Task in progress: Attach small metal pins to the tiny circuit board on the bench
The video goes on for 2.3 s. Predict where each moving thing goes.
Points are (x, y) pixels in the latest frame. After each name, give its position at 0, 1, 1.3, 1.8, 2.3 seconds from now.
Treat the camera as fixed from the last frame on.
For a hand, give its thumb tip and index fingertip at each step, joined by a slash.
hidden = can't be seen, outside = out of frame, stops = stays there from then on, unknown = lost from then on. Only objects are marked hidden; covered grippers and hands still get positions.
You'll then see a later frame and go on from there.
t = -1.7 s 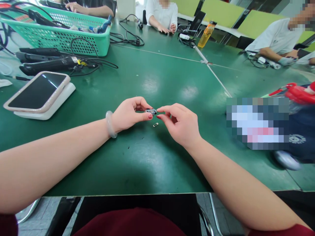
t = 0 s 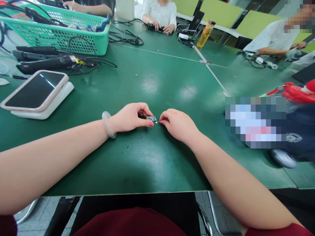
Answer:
left hand: (155, 125)/(151, 118) (155, 126)/(152, 119) (155, 122)/(153, 115) (155, 113)/(159, 109) (153, 117)/(159, 112)
right hand: (163, 120)/(162, 123) (157, 118)/(155, 121) (156, 119)/(157, 116) (150, 118)/(156, 117) (142, 124)/(154, 120)

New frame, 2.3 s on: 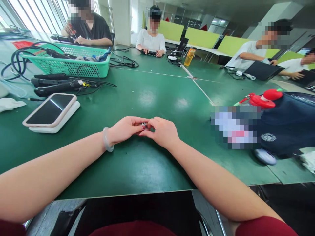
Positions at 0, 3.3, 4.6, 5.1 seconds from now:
tiny circuit board: hidden hidden (146, 129) (143, 122)
left hand: (147, 127)/(152, 122) (132, 113)/(136, 113) (146, 126)/(150, 128) (144, 118)/(147, 120)
right hand: (138, 132)/(149, 129) (152, 121)/(148, 123) (162, 139)/(169, 147) (150, 134)/(147, 131)

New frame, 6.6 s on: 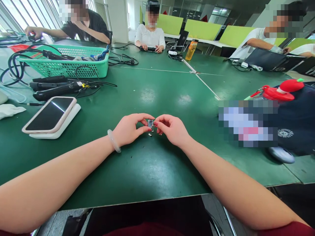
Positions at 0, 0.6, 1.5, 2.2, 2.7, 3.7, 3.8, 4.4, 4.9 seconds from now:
tiny circuit board: (151, 123) (150, 126) (143, 124) (148, 125) (149, 125) (147, 124) (148, 125) (148, 132) (147, 127)
left hand: (151, 128)/(154, 120) (151, 131)/(156, 119) (147, 126)/(152, 124) (152, 130)/(155, 123) (152, 128)/(155, 122) (151, 128)/(151, 122) (151, 131)/(151, 124) (152, 137)/(152, 131) (149, 132)/(150, 125)
right hand: (154, 123)/(155, 125) (153, 126)/(154, 129) (152, 137)/(153, 137) (154, 126)/(154, 128) (154, 126)/(154, 127) (161, 132)/(162, 136) (159, 127)/(159, 132) (153, 130)/(150, 133) (154, 130)/(154, 132)

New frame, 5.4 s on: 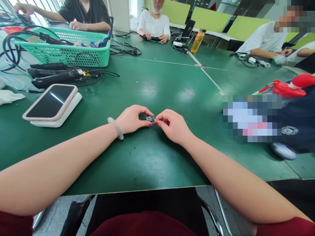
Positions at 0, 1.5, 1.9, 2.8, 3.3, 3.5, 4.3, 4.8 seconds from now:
right hand: (157, 120)/(156, 124) (157, 122)/(158, 122) (159, 120)/(159, 122) (163, 118)/(161, 120) (165, 114)/(162, 117) (159, 117)/(157, 120) (157, 119)/(157, 117) (155, 120)/(155, 118)

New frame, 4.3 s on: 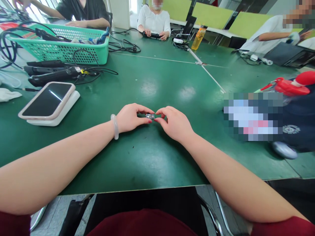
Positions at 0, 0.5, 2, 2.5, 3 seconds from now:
left hand: (153, 121)/(154, 114) (153, 119)/(156, 112) (105, 100)/(92, 100) unknown
right hand: (156, 118)/(156, 116) (153, 119)/(153, 117) (166, 112)/(166, 117) (165, 113)/(164, 117) (164, 116)/(163, 119)

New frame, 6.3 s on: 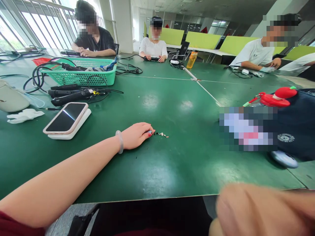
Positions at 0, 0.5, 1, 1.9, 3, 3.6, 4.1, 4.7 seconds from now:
small metal pin: (162, 134) hidden hidden hidden hidden hidden (161, 135) (156, 131)
left hand: (152, 134)/(153, 136) (149, 128)/(152, 127) (151, 127)/(155, 125) (157, 129)/(160, 126) (155, 136)/(160, 120) (153, 135)/(157, 119) (153, 132)/(155, 129) (155, 136)/(154, 129)

